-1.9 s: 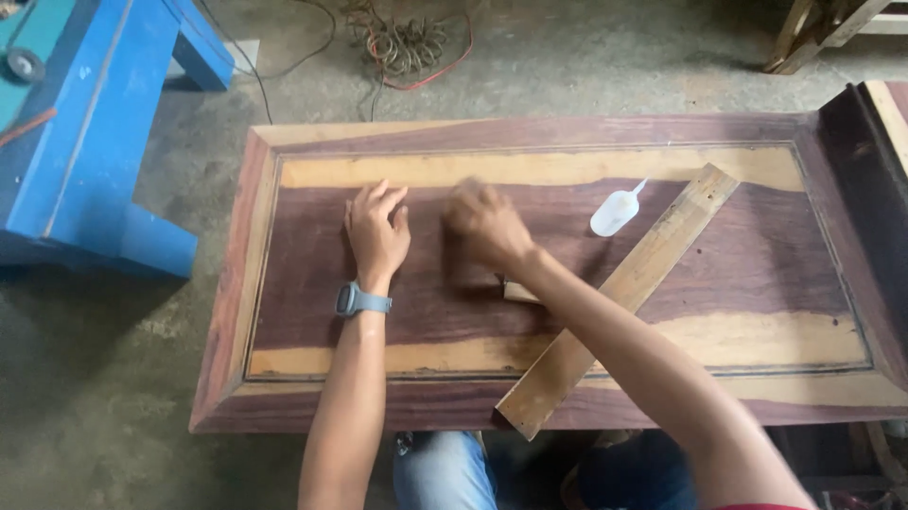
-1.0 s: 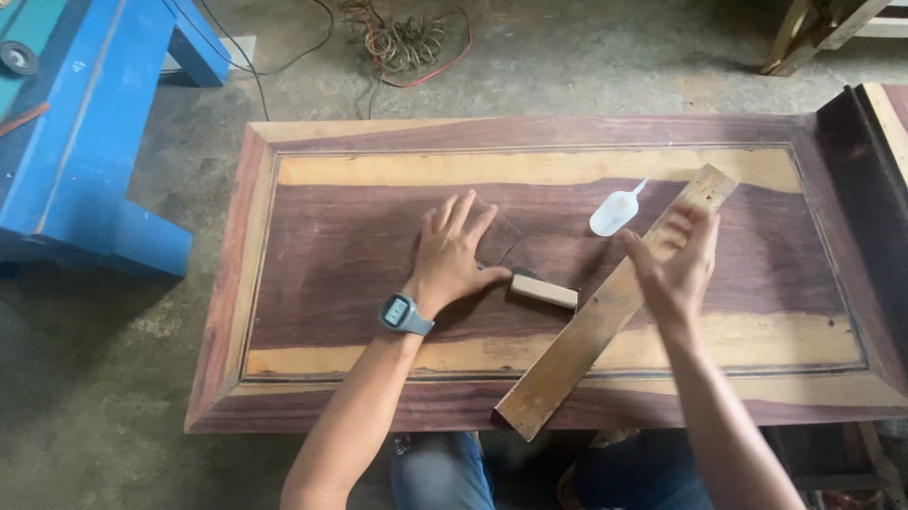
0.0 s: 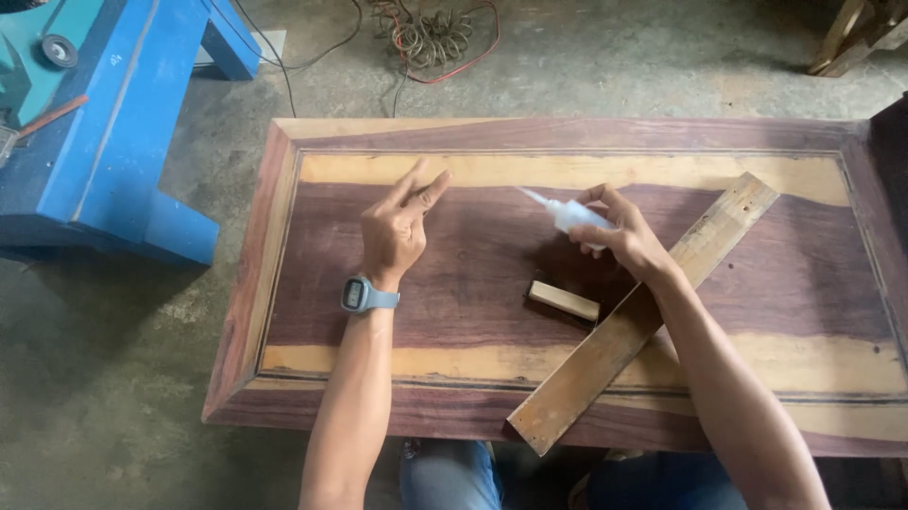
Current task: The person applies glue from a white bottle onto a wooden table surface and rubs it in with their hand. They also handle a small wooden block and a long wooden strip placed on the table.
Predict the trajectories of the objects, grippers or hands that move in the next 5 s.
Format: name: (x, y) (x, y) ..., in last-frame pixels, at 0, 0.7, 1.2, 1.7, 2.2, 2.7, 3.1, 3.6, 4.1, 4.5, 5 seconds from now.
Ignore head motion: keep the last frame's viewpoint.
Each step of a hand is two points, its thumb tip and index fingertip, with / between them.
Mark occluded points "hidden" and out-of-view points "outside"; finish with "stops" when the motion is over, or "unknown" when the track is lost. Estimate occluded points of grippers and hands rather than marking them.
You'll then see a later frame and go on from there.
white plastic glue bottle: (576, 217) (568, 222) (562, 224) (562, 224) (573, 233) (557, 236) (576, 249) (559, 249) (551, 258) stops
brown square of sandpaper: (421, 190) (446, 186) (447, 187) (450, 186) (426, 187) stops
left hand: (422, 197)/(449, 180) (445, 202)/(440, 192) (442, 205)/(445, 199) (446, 201)/(447, 196) (458, 216)/(467, 192) (562, 207)/(565, 195) (589, 213)/(594, 214) (581, 224)/(587, 217) (567, 212)/(562, 209) (556, 215)/(553, 217) (550, 208)/(550, 211)
right hand: (571, 229)/(575, 202) (556, 233)/(561, 213) (549, 235)/(558, 212) (544, 236)/(554, 212) (565, 250)/(560, 225) (542, 267)/(541, 226) (624, 205)/(606, 181) (611, 183)/(609, 207) (574, 191)/(590, 216) (555, 206)/(571, 218) (630, 148)/(645, 170)

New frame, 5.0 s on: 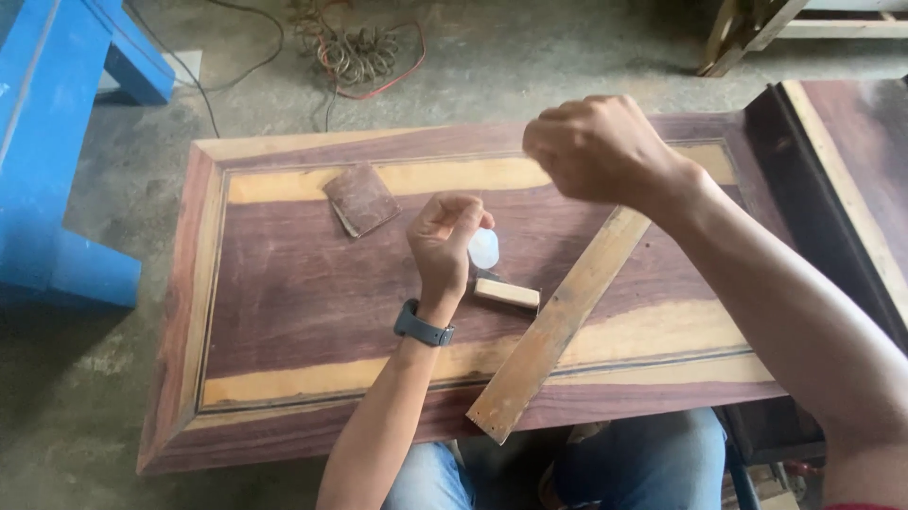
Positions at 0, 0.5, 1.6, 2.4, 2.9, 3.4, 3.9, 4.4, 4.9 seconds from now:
white plastic glue bottle: (482, 248) (489, 242) (499, 236) (506, 213) (505, 215) (501, 217) stops
brown square of sandpaper: (362, 200) (362, 200) (354, 191) (375, 181) (365, 177) (369, 183) (371, 184) (360, 185) (359, 185)
left hand: (480, 206)/(481, 208) (477, 200)/(475, 201) (413, 205)/(397, 163) (372, 190)/(388, 177) (366, 198)/(388, 197) (380, 210)/(380, 189) (382, 214)/(383, 193) (370, 216)/(377, 198) (370, 217)/(377, 200)
right hand: (545, 144)/(561, 163) (522, 286)/(496, 226) (495, 254)/(493, 218) (493, 221)/(499, 206) (489, 225)/(498, 209) (488, 228)/(496, 209) stops

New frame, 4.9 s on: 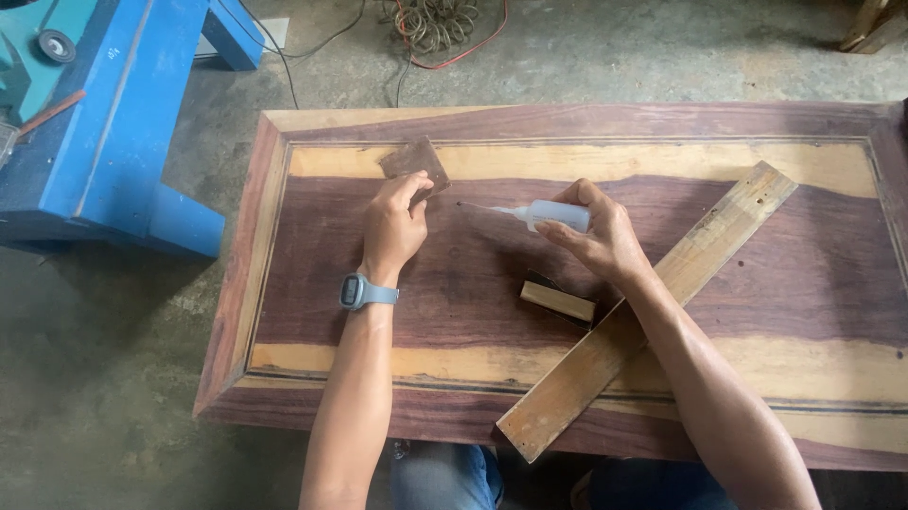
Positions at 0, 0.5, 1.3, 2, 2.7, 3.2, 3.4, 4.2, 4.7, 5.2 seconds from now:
white plastic glue bottle: (556, 217) (586, 200) (603, 189) (589, 196) (592, 194) (587, 200) stops
brown square of sandpaper: (414, 167) (426, 172) (406, 194) (422, 218) (419, 218) (409, 170) (411, 216) (405, 178) (406, 218) (406, 180)
left hand: (422, 202)/(430, 185) (432, 195)/(444, 182) (438, 213)/(449, 195) (436, 266)/(455, 231) (431, 260)/(457, 235) (431, 205)/(447, 183) (429, 245)/(450, 220) (432, 212)/(443, 194) (432, 251)/(449, 230) (435, 210)/(447, 195)
right hand: (540, 230)/(554, 207) (577, 198)/(582, 191) (600, 177)/(600, 185) (588, 188)/(588, 196) (589, 189)/(593, 189) (589, 192)/(589, 188) stops

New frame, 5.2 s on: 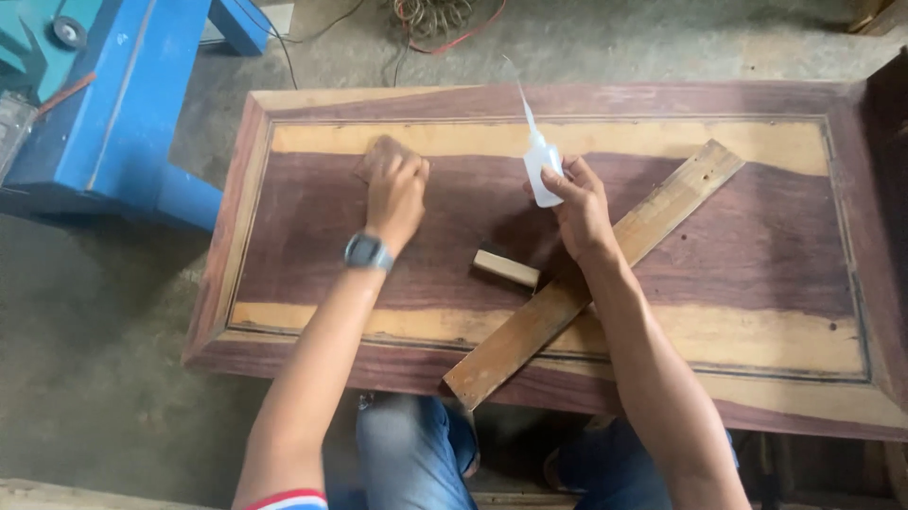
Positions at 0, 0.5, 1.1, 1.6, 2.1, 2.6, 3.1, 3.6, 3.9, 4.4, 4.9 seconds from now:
white plastic glue bottle: (543, 174) (539, 174) (536, 175) (538, 177) (546, 175) (594, 200) (612, 224) (633, 228) (646, 220) (822, 184) (813, 133)
brown square of sandpaper: (384, 157) (389, 159) (389, 158) (390, 164) (397, 223) (374, 271) (345, 254) (364, 302) (365, 293) (434, 341) (503, 233)
long wooden strip: (594, 273) (594, 273) (594, 273) (594, 273) (594, 273) (594, 273) (630, 284) stops
left hand: (413, 186)/(424, 171) (413, 194)/(424, 180) (411, 187)/(422, 171) (411, 193)/(424, 184) (416, 250)/(432, 241) (396, 312)/(417, 284) (358, 293)/(382, 274) (385, 335)/(408, 314) (395, 324)/(411, 298) (451, 392)/(480, 363) (512, 165)/(539, 148)
right hand: (543, 168)/(546, 164) (529, 179)/(536, 156) (525, 183)/(535, 161) (527, 183)/(538, 159) (540, 177)/(546, 158) (585, 204)/(594, 182) (602, 232)/(605, 210) (630, 239)/(631, 211) (634, 228)/(642, 204) (825, 182)/(836, 166) (817, 125)/(817, 115)

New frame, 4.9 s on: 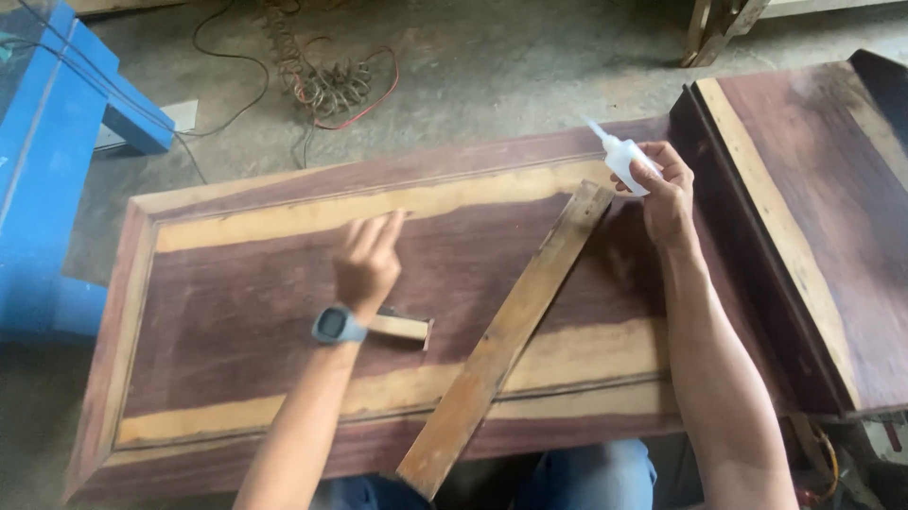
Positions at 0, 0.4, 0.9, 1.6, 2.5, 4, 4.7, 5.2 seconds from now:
white plastic glue bottle: (630, 166) (618, 165) (604, 165) (604, 167) (604, 168) (603, 169) (623, 157) (626, 154)
brown square of sandpaper: (394, 292) (432, 212) (430, 212) (431, 213) (431, 214) (432, 213) (452, 186) (467, 197)
left hand: (384, 229)/(403, 211) (442, 225)/(446, 210) (443, 227)/(443, 206) (443, 227)/(444, 208) (444, 228)/(444, 209) (443, 227)/(445, 208) (481, 204)/(482, 206) (481, 213)/(488, 221)
right hand: (629, 160)/(631, 151) (597, 163)/(600, 157) (584, 166)/(591, 160) (586, 167)/(593, 160) (586, 169)/(594, 160) (585, 170)/(592, 161) (607, 151)/(611, 149) (612, 150)/(613, 146)

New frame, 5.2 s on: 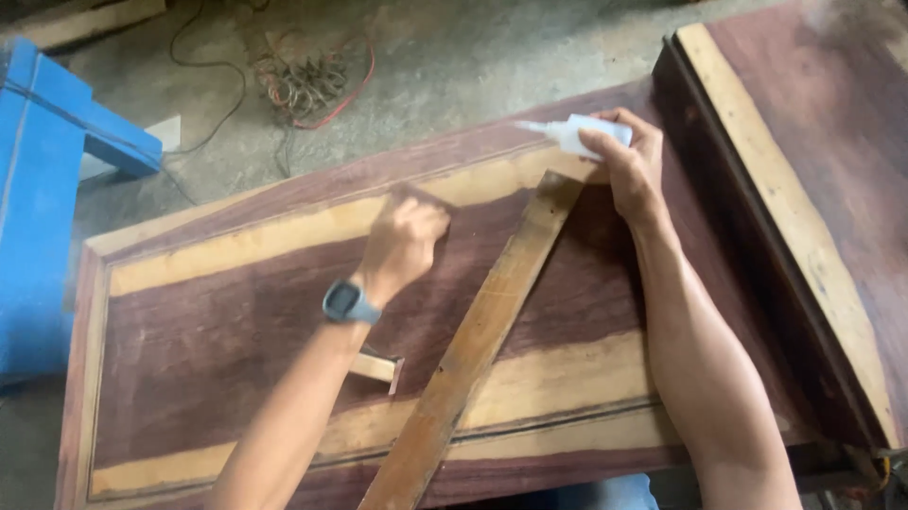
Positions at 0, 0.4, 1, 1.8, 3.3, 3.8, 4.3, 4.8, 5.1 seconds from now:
white plastic glue bottle: (592, 136) (601, 134) (597, 140) (601, 130) (395, 268) (344, 277) (344, 277) (357, 254) (352, 254)
brown square of sandpaper: (418, 205) (418, 214) (392, 223) (432, 164) (335, 239) (345, 213) (408, 185) (515, 181) (505, 155)
left hand: (435, 222)/(447, 229) (434, 227)/(445, 234) (425, 239)/(433, 240) (469, 166)/(464, 184) (295, 228)/(298, 224) (313, 229)/(307, 231) (356, 228)/(340, 203) (421, 267)/(407, 233) (416, 269)/(402, 237)
right hand: (573, 134)/(578, 128) (584, 128)/(585, 121) (595, 128)/(588, 120) (603, 123)/(596, 111) (410, 285)/(415, 239) (395, 292)/(395, 219) (404, 179)/(408, 172) (526, 201)/(506, 178) (501, 168)/(488, 158)

